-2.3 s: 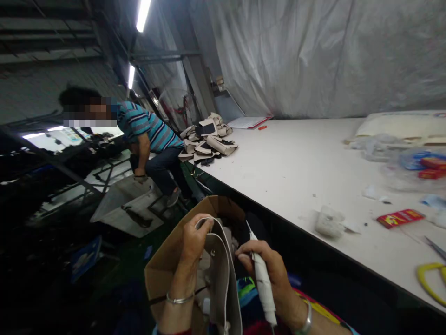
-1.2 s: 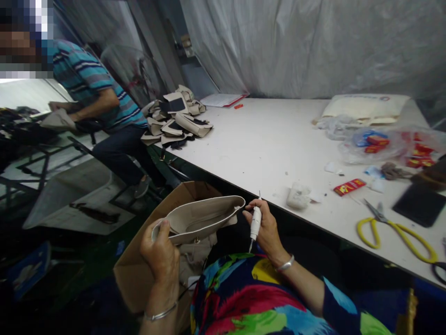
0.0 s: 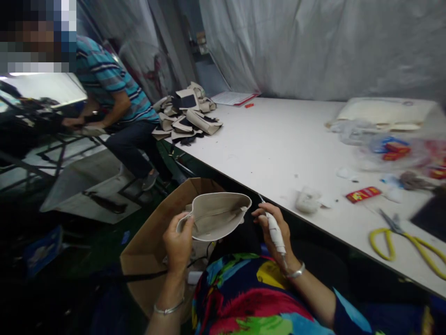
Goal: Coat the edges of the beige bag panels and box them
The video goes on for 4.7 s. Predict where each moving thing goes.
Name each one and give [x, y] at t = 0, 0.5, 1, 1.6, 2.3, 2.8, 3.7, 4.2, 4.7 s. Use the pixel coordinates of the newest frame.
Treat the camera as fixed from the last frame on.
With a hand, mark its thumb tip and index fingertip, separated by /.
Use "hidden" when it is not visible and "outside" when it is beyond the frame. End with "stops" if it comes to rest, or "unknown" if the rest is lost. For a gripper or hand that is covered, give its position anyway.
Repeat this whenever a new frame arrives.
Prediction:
white wrapped edge-coating tool: [275, 233] [341, 243] [382, 237] [355, 227] [338, 220] [349, 222] [314, 220] [310, 218] [323, 248]
beige bag panel: [218, 216] [221, 215] [239, 228] [261, 244] [261, 244] [256, 244] [255, 248] [255, 251] [259, 248]
left hand: [192, 217]/[190, 215] [195, 193]/[192, 190] unknown
right hand: [259, 216]/[259, 208] [319, 218]/[312, 209] [355, 213]/[345, 218] [330, 206]/[328, 211] [319, 203]/[318, 207] [319, 205]/[317, 211] [292, 212]/[292, 220] [289, 212]/[291, 221] [295, 229]/[293, 233]

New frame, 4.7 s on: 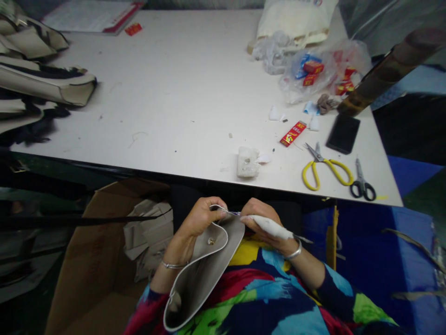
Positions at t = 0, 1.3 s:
white wrapped edge-coating tool: [270, 228] [245, 233]
beige bag panel: [206, 270] [203, 279]
right hand: [240, 220]/[240, 223] [225, 220]/[226, 221]

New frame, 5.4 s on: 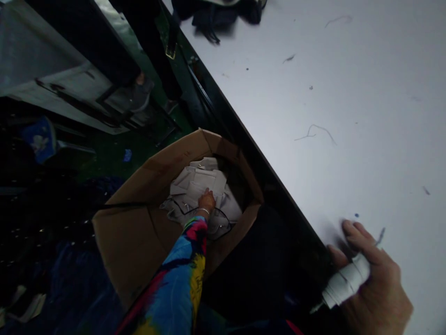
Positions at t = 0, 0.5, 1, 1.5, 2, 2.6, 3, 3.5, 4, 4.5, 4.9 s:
white wrapped edge-coating tool: [346, 281] [344, 280] [342, 276] outside hidden hidden hidden hidden hidden hidden hidden
beige bag panel: hidden [197, 222] [198, 214] [159, 308] hidden hidden hidden hidden hidden hidden hidden
left hand: [216, 191]/[213, 189] [199, 197]/[196, 196] [186, 201]/[187, 206] [103, 292]/[113, 297] unknown
right hand: [330, 246]/[343, 226] [326, 246]/[333, 240] [340, 260]/[347, 238] outside unknown

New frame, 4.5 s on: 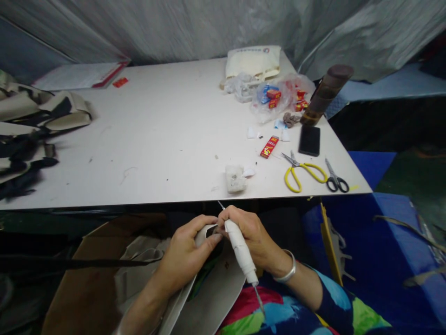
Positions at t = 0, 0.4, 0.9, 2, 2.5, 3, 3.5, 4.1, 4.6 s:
white wrapped edge-coating tool: [240, 250] [249, 241] [285, 194] [279, 182] [275, 189] [270, 189] [257, 189] [259, 190] [250, 190]
beige bag panel: [208, 288] [203, 273] [209, 248] [214, 230] [216, 231] [217, 233] [218, 238] [217, 247] [216, 249]
left hand: [220, 235]/[221, 224] [206, 223]/[207, 222] [213, 200]/[207, 206] [213, 196]/[210, 204] [216, 199]/[213, 206] [220, 201]/[216, 207] [222, 206]/[219, 209] [228, 209]/[225, 213] [229, 212]/[227, 217]
right hand: [219, 230]/[221, 233] [224, 224]/[226, 219] [265, 179]/[262, 175] [258, 175]/[254, 169] [250, 185]/[253, 185] [246, 184]/[249, 185] [237, 185]/[240, 184] [237, 192]/[239, 197] [232, 195]/[235, 202]

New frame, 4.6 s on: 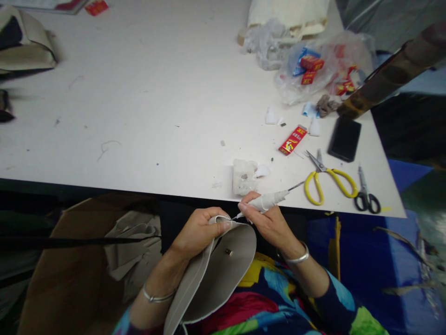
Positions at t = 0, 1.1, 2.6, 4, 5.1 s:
white wrapped edge-coating tool: [266, 202] [299, 213] [262, 201] [270, 261] [280, 282]
beige bag panel: [213, 273] [200, 257] [205, 270] [203, 272] outside
left hand: [233, 224]/[229, 227] [206, 203]/[200, 204] [219, 215]/[215, 216] [215, 214]/[210, 216] [137, 262]/[133, 257]
right hand: [240, 205]/[243, 213] [267, 194]/[266, 199] [231, 204]/[233, 207] [228, 241]/[223, 237] [238, 246]/[239, 240]

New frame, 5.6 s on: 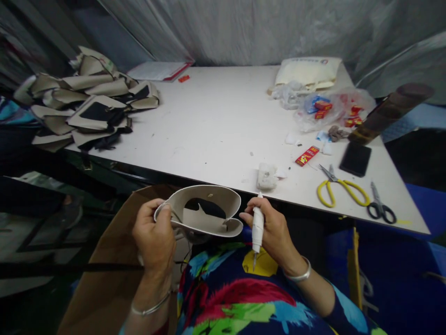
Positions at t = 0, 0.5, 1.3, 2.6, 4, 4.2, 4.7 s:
white wrapped edge-coating tool: [258, 229] [231, 233] [236, 232] [236, 227] [239, 236] [242, 223] [243, 221]
beige bag panel: [206, 228] [198, 217] [199, 220] [192, 223] [179, 269] [188, 258] [191, 252]
right hand: [242, 215]/[246, 208] [223, 226]/[224, 220] [228, 223]/[226, 220] [229, 218]/[230, 207] [216, 224]/[223, 216] [224, 210]/[231, 205] [227, 207]/[232, 203]

